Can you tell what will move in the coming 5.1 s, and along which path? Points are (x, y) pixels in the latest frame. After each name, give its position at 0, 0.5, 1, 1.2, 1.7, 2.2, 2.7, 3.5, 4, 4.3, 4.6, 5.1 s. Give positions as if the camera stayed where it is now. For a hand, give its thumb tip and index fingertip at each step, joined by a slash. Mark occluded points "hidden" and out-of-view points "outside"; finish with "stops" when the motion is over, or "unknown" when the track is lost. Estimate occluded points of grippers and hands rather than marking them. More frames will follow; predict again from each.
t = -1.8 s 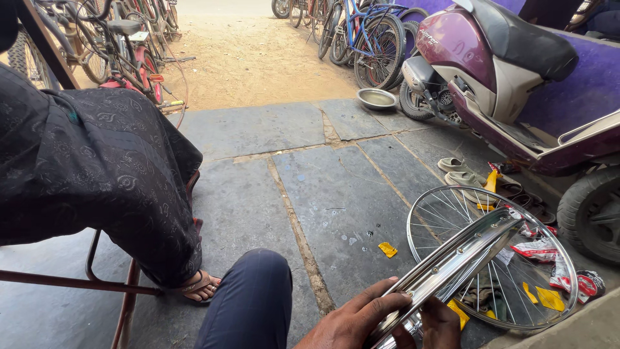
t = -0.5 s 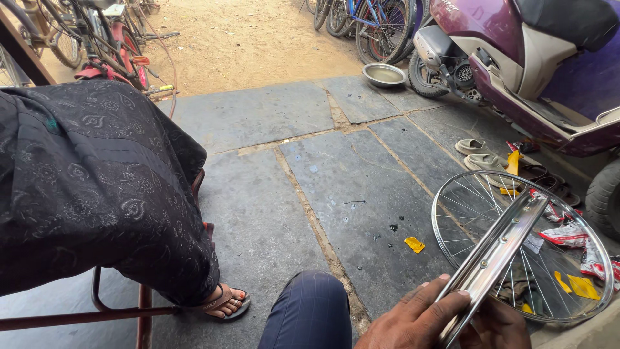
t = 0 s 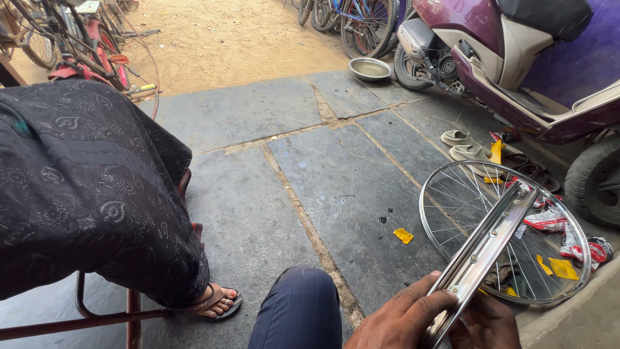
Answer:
chrome spoked bicycle wheel: (483, 256) (494, 274) (479, 269) (482, 271) (478, 268) (477, 269) (480, 271) (487, 266) (481, 260) (480, 264) (480, 262) (487, 265)
left hand: (438, 322)/(449, 295) (445, 337)/(461, 309) outside/(449, 304) outside/(449, 308) (410, 347)/(443, 305) (425, 343)/(442, 307) (432, 346)/(447, 305) (427, 337)/(431, 319) (443, 323)/(451, 293) (439, 322)/(445, 296) (440, 326)/(447, 298) (438, 325)/(447, 301)
right hand: (454, 318)/(467, 285) (459, 330)/(481, 302) (457, 321)/(464, 297) (452, 323)/(461, 312) (454, 324)/(445, 291) (451, 320)/(459, 306) (449, 321)/(446, 286) (478, 292)/(470, 276) (465, 300)/(460, 289) (467, 300)/(459, 283) (456, 301)/(452, 284) (444, 296)/(445, 281)

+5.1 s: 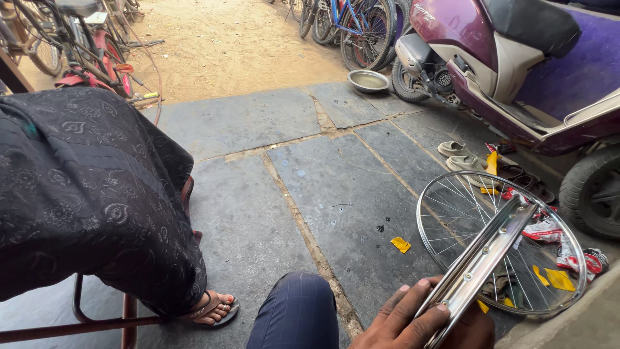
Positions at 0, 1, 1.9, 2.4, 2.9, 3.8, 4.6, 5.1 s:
chrome spoked bicycle wheel: (481, 269) (480, 273) (460, 267) (462, 265) (468, 275) (462, 277) (460, 277) (462, 282)
left hand: (433, 327)/(442, 303) (431, 333)/(439, 307) outside/(424, 298) (421, 342)/(429, 300) outside/(430, 307) outside/(403, 281) outside/(405, 282) outside/(422, 315)
right hand: (441, 302)/(442, 286) (438, 307)/(440, 290) (435, 312)/(429, 277) (437, 305)/(443, 283) (445, 317)/(447, 283) (439, 316)/(429, 280) (419, 317)/(429, 306) (442, 316)/(431, 306)

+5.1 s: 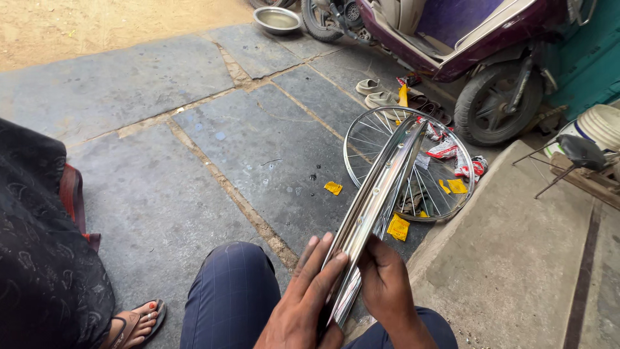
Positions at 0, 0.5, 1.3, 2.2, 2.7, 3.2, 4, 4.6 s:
chrome spoked bicycle wheel: (373, 215) (381, 208) (374, 209) (384, 208) (375, 210) (387, 219) (378, 208) (380, 200)
left hand: (323, 324)/(340, 257) (330, 310)/(345, 243) (327, 314)/(344, 255) (343, 286)/(352, 259) (321, 317)/(340, 255) (342, 305)/(355, 257) (322, 308)/(339, 261) (335, 305)/(349, 236)
right hand: (360, 251)/(350, 244) (353, 265)/(358, 237) (370, 237)/(364, 229) (361, 249)/(369, 229) (350, 245)/(363, 234) (358, 248)/(368, 231) (368, 240)/(380, 230) (373, 238)/(369, 226)

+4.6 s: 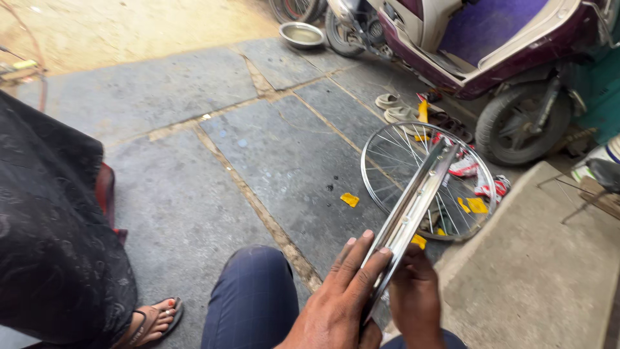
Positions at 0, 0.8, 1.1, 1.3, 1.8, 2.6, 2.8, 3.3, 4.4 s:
chrome spoked bicycle wheel: (409, 223) (411, 230) (417, 231) (416, 230) (415, 233) stops
left hand: (362, 322)/(380, 255) (364, 327)/(382, 262) (365, 328)/(385, 267) (365, 328)/(384, 266) (362, 328)/(385, 269) (358, 326)/(380, 269) (361, 330)/(380, 271) (360, 331)/(382, 270) (363, 329)/(362, 250)
right hand: (398, 260)/(394, 248) (379, 272)/(396, 250) (385, 279)/(389, 253) (383, 275)/(395, 251) (373, 272)/(381, 250) (382, 286)/(386, 256) (381, 282)/(398, 259) (388, 287)/(390, 268) (410, 253)/(397, 242)

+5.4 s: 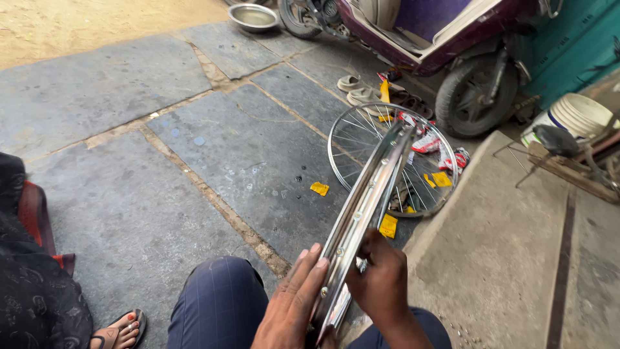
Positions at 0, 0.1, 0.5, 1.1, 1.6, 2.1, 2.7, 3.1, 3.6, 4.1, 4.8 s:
chrome spoked bicycle wheel: (364, 219) (366, 220) (356, 197) (333, 196) (364, 227) (334, 226) (345, 219) (343, 229) (346, 228) (343, 230) (354, 229)
small metal spoke wrench: (360, 264) (369, 260) hidden hidden hidden (336, 279) (339, 275) (341, 272) (351, 272) (344, 278) (363, 271)
left hand: (321, 316)/(317, 262) (326, 314)/(323, 271) (398, 319)/(414, 292) (380, 304)/(398, 268) (315, 330)/(328, 271) (290, 334)/(284, 249) (297, 336)/(293, 244) (298, 339)/(293, 251) (295, 341)/(295, 250) (289, 342)/(290, 251) (301, 345)/(303, 253)
right hand: (347, 256)/(357, 245) (353, 258)/(365, 247) (352, 265)/(363, 250) (310, 260)/(325, 248) (339, 287)/(348, 259) (322, 276)/(317, 246) (340, 264)/(350, 246) (328, 274)/(322, 247) (340, 274)/(345, 255) (327, 267)/(321, 238) (341, 268)/(351, 242)

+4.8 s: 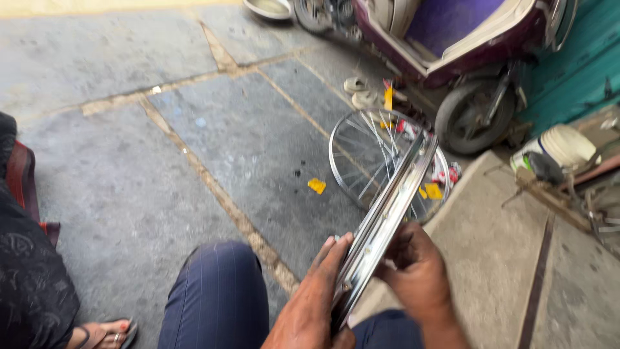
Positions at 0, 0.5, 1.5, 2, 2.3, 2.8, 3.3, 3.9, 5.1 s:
chrome spoked bicycle wheel: (388, 223) (393, 220) (397, 221) (390, 223) (390, 225) (402, 214) (410, 210) (396, 206) (398, 207)
left hand: (334, 327)/(343, 240) (331, 326)/(340, 239) (340, 323)/(346, 242) (328, 319)/(360, 260) (338, 316)/(350, 274) (364, 285)/(377, 247) (380, 281)/(387, 235) (359, 297)/(373, 231) (349, 290)/(375, 223)
right hand: (367, 259)/(379, 236) (368, 266)/(362, 235) (368, 260)/(374, 260) (369, 264)/(376, 242) (367, 260)/(381, 248) (386, 251)/(385, 239) (383, 233)/(385, 215) (358, 244)/(371, 221) (356, 232)/(364, 213)

